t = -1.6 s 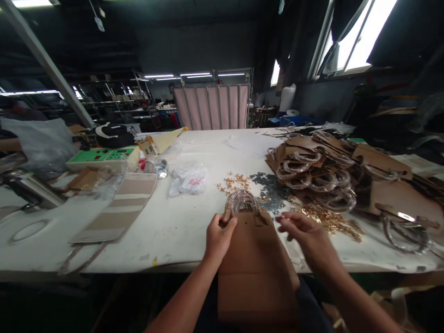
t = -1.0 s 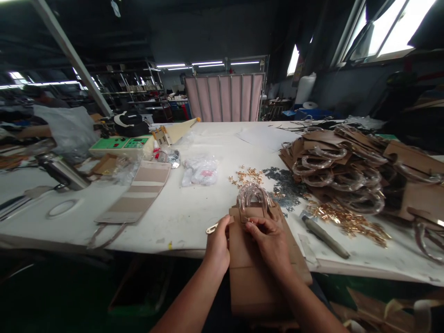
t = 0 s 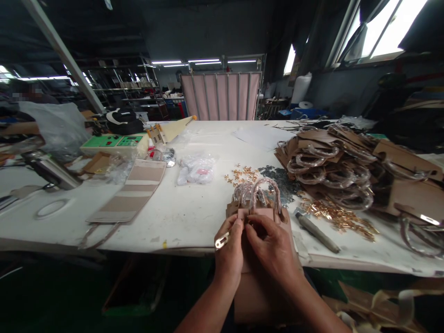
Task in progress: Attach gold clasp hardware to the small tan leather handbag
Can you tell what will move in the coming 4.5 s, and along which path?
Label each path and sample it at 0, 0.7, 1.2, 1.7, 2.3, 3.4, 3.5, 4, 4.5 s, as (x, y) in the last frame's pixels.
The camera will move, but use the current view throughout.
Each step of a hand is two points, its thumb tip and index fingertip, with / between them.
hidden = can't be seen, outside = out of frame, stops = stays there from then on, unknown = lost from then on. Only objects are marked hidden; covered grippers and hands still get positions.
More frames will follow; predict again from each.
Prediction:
small tan leather handbag: (257, 257) (259, 251) (261, 242) (283, 227) (294, 235) (294, 235) (294, 235) (266, 239) (263, 239)
small gold strap fitting: (246, 221) (246, 220) (246, 214) (243, 210) (240, 217) (240, 217) (240, 217) (240, 217) hidden
small gold strap fitting: hidden hidden hidden hidden hidden (317, 212) (320, 212) (258, 227) (260, 226)
left hand: (240, 220)/(244, 218) (241, 219)/(244, 217) (242, 216)/(243, 211) (237, 210)/(232, 205) (235, 217)/(224, 201) (347, 287)/(339, 249) (315, 231)/(315, 214) (273, 211)/(273, 214) (270, 204)/(267, 204)
right hand: (251, 226)/(246, 222) (250, 227)/(245, 225) (248, 218)/(247, 215) (248, 212)/(248, 212) (308, 206)/(308, 205) (318, 216)/(316, 214) (318, 214)/(318, 214) (262, 232)/(260, 233) (265, 229)/(261, 229)

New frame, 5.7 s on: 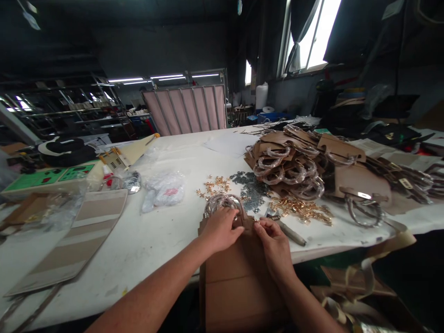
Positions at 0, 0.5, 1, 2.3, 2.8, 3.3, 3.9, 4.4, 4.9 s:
small tan leather handbag: (232, 259) (231, 263) (233, 269) (233, 278) (226, 248) (230, 245) (231, 254) stops
small gold strap fitting: (255, 222) (253, 226) (256, 232) (256, 242) (248, 235) stops
gold twist clasp: hidden hidden hidden hidden (244, 198) (247, 194) (229, 267) (229, 270) (229, 271)
left hand: (241, 225)/(239, 216) (246, 237)/(240, 226) (247, 236)/(243, 233) (250, 245)/(249, 249) (238, 264)/(241, 254) (241, 261)/(244, 246) (230, 274)/(229, 255) (231, 278)/(231, 262) (230, 279)/(231, 261)
right hand: (257, 224)/(257, 226) (257, 230)/(254, 226) (260, 238)/(257, 235) (257, 247)/(253, 242) (248, 199)/(249, 197) (249, 197)/(249, 192) (233, 275)/(230, 265) (235, 279)/(235, 276) (235, 276)/(237, 281)

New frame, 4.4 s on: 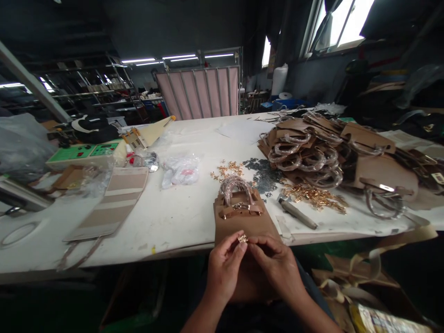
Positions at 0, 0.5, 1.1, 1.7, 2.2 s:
gold twist clasp: (243, 239) (243, 239) (247, 243) (249, 247) (249, 241)
left hand: (245, 244)/(244, 233) (245, 245)/(245, 231) (246, 248)/(249, 241) (246, 253)/(251, 242) (245, 248)/(247, 236)
right hand: (249, 245)/(247, 244) (249, 243)/(250, 247) (254, 251)/(250, 254) (256, 242)/(253, 250) (253, 250)/(249, 243)

